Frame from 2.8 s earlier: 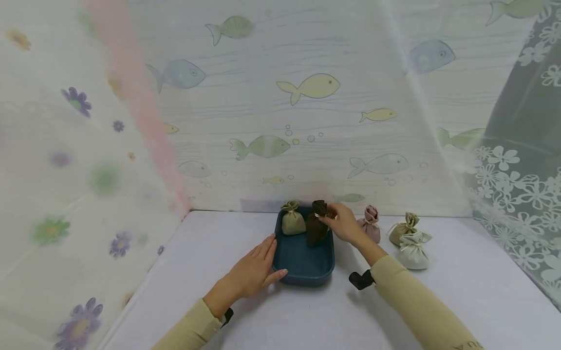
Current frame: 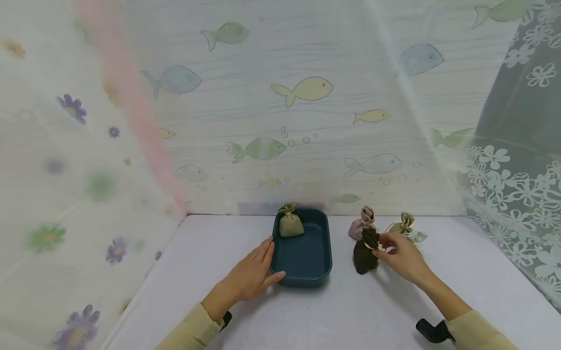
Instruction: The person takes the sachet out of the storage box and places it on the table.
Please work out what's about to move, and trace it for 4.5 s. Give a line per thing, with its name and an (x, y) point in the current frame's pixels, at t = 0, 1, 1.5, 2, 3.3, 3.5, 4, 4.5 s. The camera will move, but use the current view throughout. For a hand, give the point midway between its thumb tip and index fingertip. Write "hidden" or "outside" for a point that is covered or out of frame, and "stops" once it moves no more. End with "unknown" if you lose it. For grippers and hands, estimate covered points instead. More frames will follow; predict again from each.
right hand: (372, 246) (366, 236) (327, 218) (307, 209) (290, 215) (288, 218) (289, 211) (296, 211)

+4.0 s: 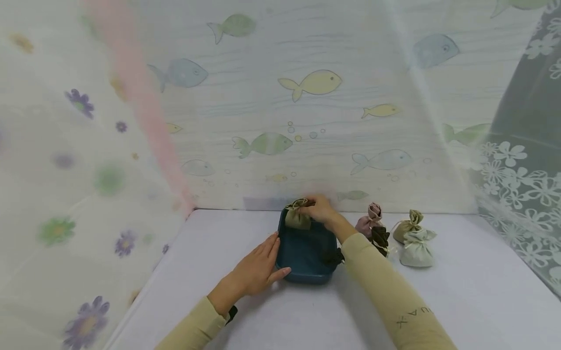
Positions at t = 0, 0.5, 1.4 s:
olive green sachet: (298, 216) (305, 217) (366, 240)
right hand: (294, 208) (302, 208) (363, 228)

